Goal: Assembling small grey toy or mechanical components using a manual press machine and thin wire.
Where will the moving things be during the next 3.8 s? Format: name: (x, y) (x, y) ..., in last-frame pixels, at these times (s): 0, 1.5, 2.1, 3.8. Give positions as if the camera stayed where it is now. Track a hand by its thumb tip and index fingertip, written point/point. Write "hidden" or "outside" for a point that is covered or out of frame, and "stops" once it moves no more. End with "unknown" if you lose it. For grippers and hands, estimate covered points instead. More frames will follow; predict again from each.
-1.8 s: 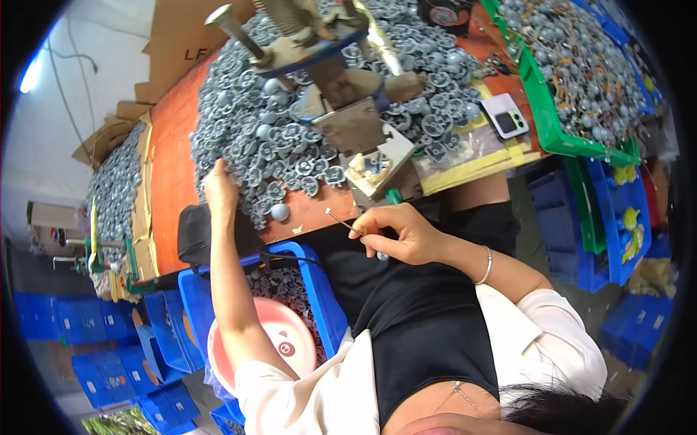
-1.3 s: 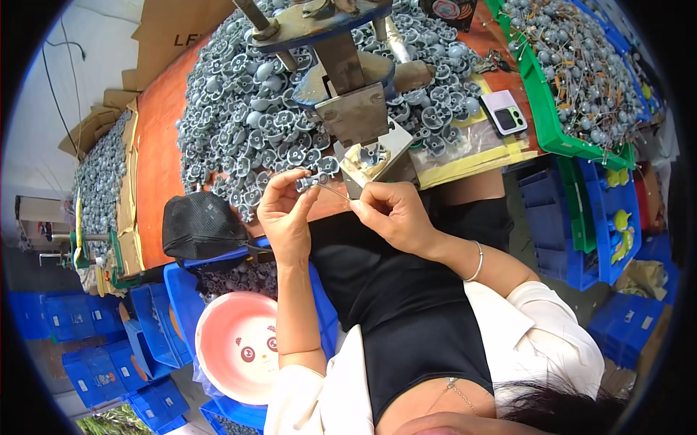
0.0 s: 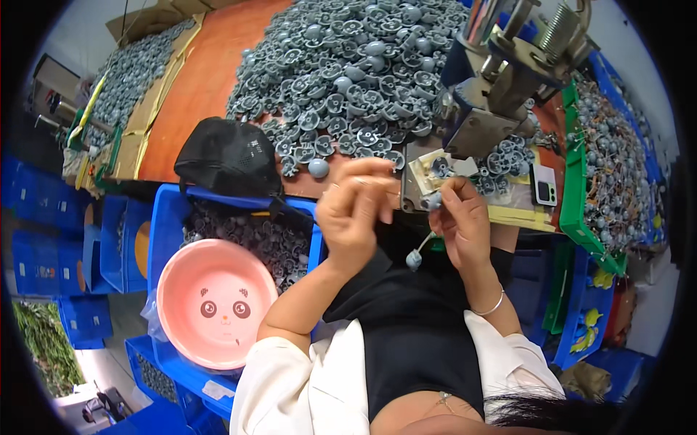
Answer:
press lever with red knob: hidden (503, 43) (519, 67) (519, 67)
thin wire with grey ball: (424, 241) (430, 177) (429, 205) hidden
grey plastic half shell: (432, 201) (431, 160) (420, 189) hidden
grey plastic base shell: (440, 167) hidden (431, 195) hidden
left hand: (384, 191)/(398, 189) (425, 171)/(427, 163) (430, 212)/(426, 225) (309, 120)/(297, 108)
right hand: (446, 189)/(440, 189) (514, 23)/(517, 17) (555, 109)/(552, 101) unknown

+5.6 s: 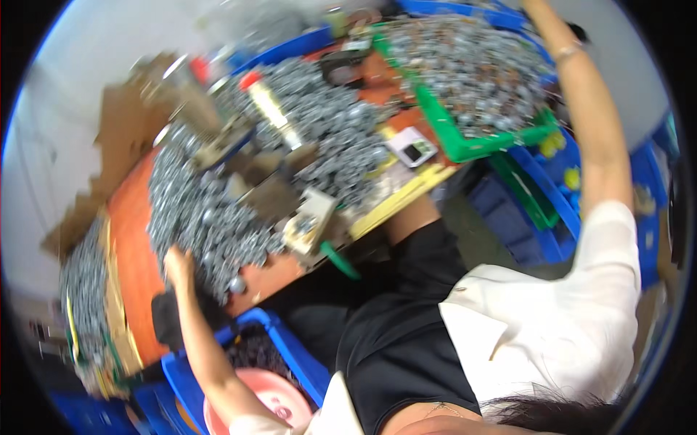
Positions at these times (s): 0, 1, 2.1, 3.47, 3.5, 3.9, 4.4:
thin wire with grey ball: hidden hidden (328, 256) (353, 252) (357, 253) (324, 241) (325, 234)
grey plastic half shell: hidden (189, 246) (314, 254) (330, 243) (328, 244) (308, 240) (310, 222)
left hand: (189, 250)/(182, 250) (181, 247)/(181, 239) (315, 262)/(309, 247) (254, 270)/(244, 262) (254, 267)/(237, 260) (309, 252)/(300, 241) (306, 236)/(304, 223)
right hand: outside outside (338, 253)/(344, 250) (346, 242)/(339, 231) (344, 242)/(337, 230) (326, 241)/(318, 228) (335, 195)/(337, 194)

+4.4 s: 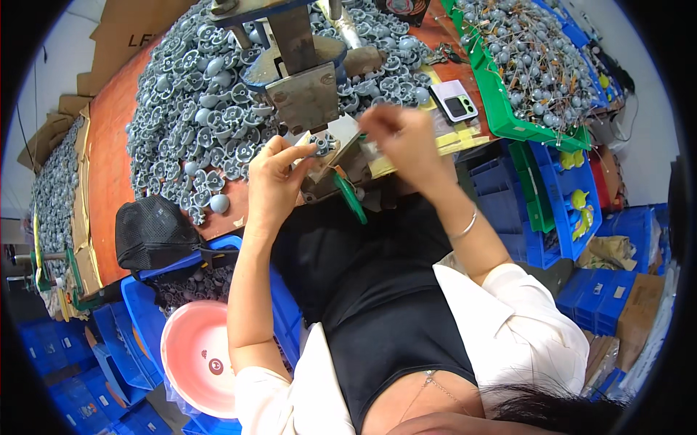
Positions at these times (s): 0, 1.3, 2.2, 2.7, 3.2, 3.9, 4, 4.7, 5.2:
press lever with red knob: (344, 24) (416, 148) (345, 27) stops
thin wire with grey ball: (335, 165) (330, 159) (326, 169) (363, 227) hidden hidden hidden hidden hidden
thin wire with grey ball: hidden hidden hidden hidden hidden (487, 160) (422, 202) (364, 250) (359, 278)
grey plastic half shell: (321, 147) (314, 143) (308, 151) (369, 254) hidden hidden hidden hidden hidden
grey plastic base shell: hidden hidden hidden hidden hidden (227, 189) (246, 165) (323, 144) (322, 145)
left hand: (312, 162)/(313, 146) (311, 162)/(308, 149) (276, 178)/(294, 152) (323, 239)/(333, 251) (107, 231)/(98, 216) (239, 191)/(225, 174) (269, 177)/(261, 156) (324, 162)/(326, 157) (317, 165)/(322, 156)
right hand: (362, 122)/(364, 122) (397, 203)/(418, 213) (467, 128)/(469, 123) (518, 75)/(528, 83) (497, 19)/(487, 21) (528, 150)/(509, 150) (465, 199)/(453, 202) (388, 269)/(381, 270) (383, 285)/(384, 283)

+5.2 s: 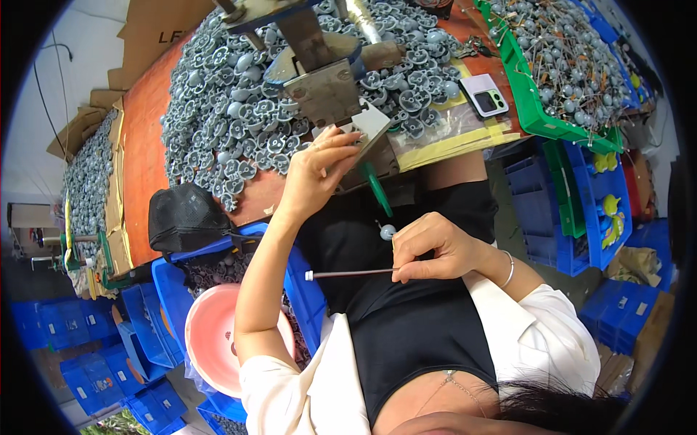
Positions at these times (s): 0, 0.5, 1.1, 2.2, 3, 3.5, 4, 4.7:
thin wire with grey ball: (379, 269) (383, 263) (376, 217) (360, 192) (353, 196) (358, 197) (365, 207) (360, 189)
grey plastic half shell: hidden hidden (317, 158) (354, 180) (351, 191) (356, 194) (353, 180) (352, 174)
left hand: (347, 156)/(352, 148) (282, 70)/(287, 60) (309, 177)/(308, 156) (352, 195)/(343, 161) (342, 199)/(340, 182) (342, 193)/(343, 188) (263, 197)/(246, 190) (351, 183)/(344, 171)
right hand: (402, 278)/(404, 276) (411, 279)/(415, 276) (361, 211)/(357, 238) (362, 195)/(359, 164) (354, 206)/(349, 151) (367, 202)/(350, 174) (365, 181)/(350, 169) (368, 175)/(358, 150)

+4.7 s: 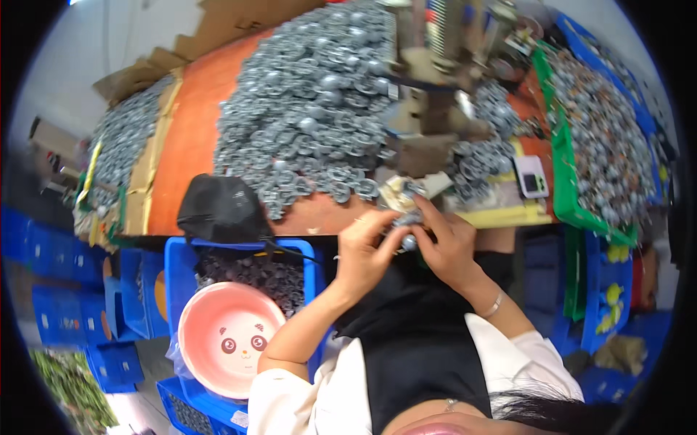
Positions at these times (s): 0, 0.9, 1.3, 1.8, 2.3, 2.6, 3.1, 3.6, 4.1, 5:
press lever with red knob: (462, 92) (462, 92) (490, 199) (483, 48) (483, 48) (483, 48) hidden hidden hidden hidden
thin wire with grey ball: (409, 235) (413, 217) (413, 229) (411, 245) hidden hidden hidden hidden hidden hidden
thin wire with grey ball: hidden hidden hidden hidden hidden hidden hidden hidden (381, 284) (373, 218)
grey plastic half shell: (406, 220) (407, 188) (405, 210) (401, 237) hidden hidden hidden hidden hidden hidden
grey plastic base shell: hidden hidden hidden hidden hidden hidden hidden (318, 156) (411, 191) (414, 188)
left hand: (403, 228)/(399, 215) (401, 200)/(402, 188) (394, 194)/(393, 185) (403, 251)/(402, 263) (178, 165)/(177, 158) (295, 183)/(293, 171) (327, 144)/(323, 133) (341, 164)/(323, 148) (422, 205)/(402, 177) (351, 137)/(351, 117)
right hand: (419, 224)/(419, 200) (478, 147)/(469, 142) (463, 192)/(480, 159) (531, 111)/(529, 106) (595, 112)/(599, 115) (620, 105)/(618, 109) (648, 127)/(641, 120) unknown

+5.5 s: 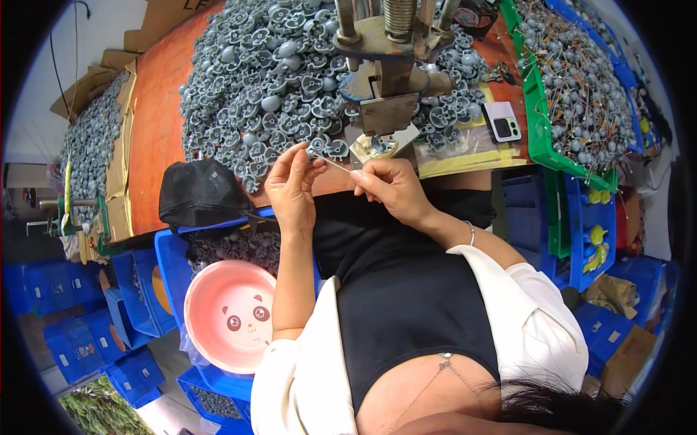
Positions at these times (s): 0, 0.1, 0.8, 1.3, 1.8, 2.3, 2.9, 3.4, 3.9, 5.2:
press lever with red knob: hidden hidden hidden hidden hidden hidden (458, 186) (413, 14) stops
thin wire with grey ball: (343, 169) (344, 166) (340, 180) (376, 194) (381, 182) (387, 172) (390, 191) (394, 213) hidden hidden
grey plastic base shell: (382, 145) (382, 145) (382, 145) hidden hidden hidden hidden (404, 229) hidden hidden
grey plastic half shell: (310, 152) (312, 150) (320, 167) (352, 166) (368, 166) (381, 144) (389, 182) (396, 224) hidden hidden
left hand: (300, 154)/(303, 143) (303, 153)/(304, 143) (314, 160)/(310, 144) (295, 172)/(303, 155) (367, 177)/(363, 158) (374, 154)/(372, 143) (370, 154)/(365, 147) (373, 215)/(376, 227) (152, 167)/(153, 155) (288, 142)/(286, 143)
right hand: (356, 173)/(362, 194) (357, 173)/(364, 193) (355, 191)/(368, 193) (367, 157)/(362, 163) (377, 166)/(374, 163) (408, 144)/(409, 143) (434, 157)/(458, 144) (507, 75)/(503, 72) (588, 86)/(592, 85) (657, 110)/(644, 117)

